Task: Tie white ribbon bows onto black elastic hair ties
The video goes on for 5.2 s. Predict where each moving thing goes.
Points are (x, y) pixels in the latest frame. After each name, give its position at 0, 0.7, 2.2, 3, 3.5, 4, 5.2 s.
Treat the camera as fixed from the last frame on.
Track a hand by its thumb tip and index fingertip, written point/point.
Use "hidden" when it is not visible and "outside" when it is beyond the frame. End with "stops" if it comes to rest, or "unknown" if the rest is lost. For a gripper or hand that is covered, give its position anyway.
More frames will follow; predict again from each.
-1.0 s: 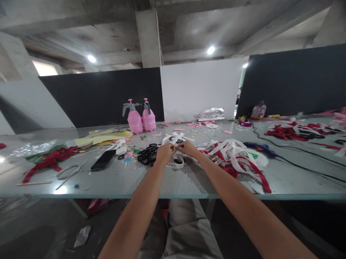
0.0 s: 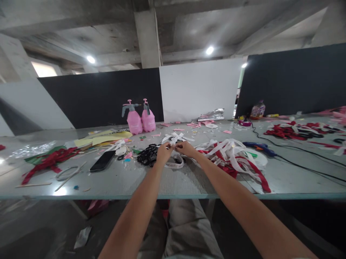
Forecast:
left hand: (175, 145)/(173, 150) (168, 139)/(169, 142) (176, 146)/(174, 150) (178, 148)/(175, 147) (178, 149)/(176, 149) (176, 149)/(174, 149) (175, 152)/(173, 152)

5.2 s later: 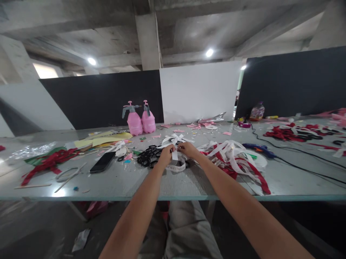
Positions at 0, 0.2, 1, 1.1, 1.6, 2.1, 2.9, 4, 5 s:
left hand: (175, 153)/(173, 153) (174, 154)/(173, 154) (173, 152)/(173, 153) (173, 153)/(173, 153) (172, 153)/(173, 153) (172, 152)/(173, 154) (175, 149)/(174, 149) (173, 147)/(171, 146) (175, 148)/(176, 148)

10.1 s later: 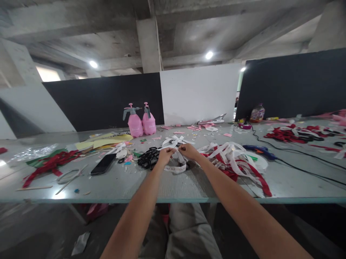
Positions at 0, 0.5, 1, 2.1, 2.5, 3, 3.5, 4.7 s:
left hand: (176, 149)/(175, 153) (179, 150)/(176, 155) (175, 149)/(175, 151) (168, 143)/(168, 145) (168, 142)/(166, 139) (175, 147)/(175, 148) (176, 151)/(175, 153) (178, 153)/(176, 155)

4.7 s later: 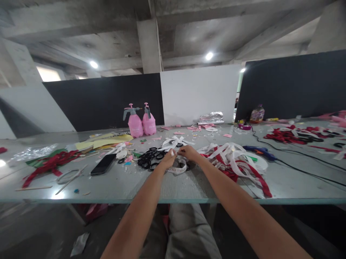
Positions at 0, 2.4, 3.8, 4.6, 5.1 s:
white printed ribbon: (177, 162) (174, 159) (171, 155) (173, 159) (175, 159)
left hand: (178, 153)/(176, 155) (172, 147)/(172, 149) (170, 144)/(171, 151) (166, 142)/(165, 143) (177, 148)/(177, 149)

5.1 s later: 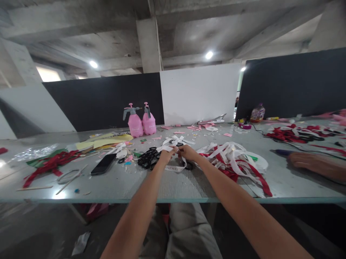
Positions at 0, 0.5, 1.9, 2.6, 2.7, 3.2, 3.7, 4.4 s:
left hand: (177, 148)/(177, 148) (173, 147)/(174, 150) (175, 148)/(174, 148) (175, 152)/(175, 153) (175, 151)/(175, 152) (171, 149)/(171, 149) (176, 150)/(175, 149) (175, 152)/(175, 151)

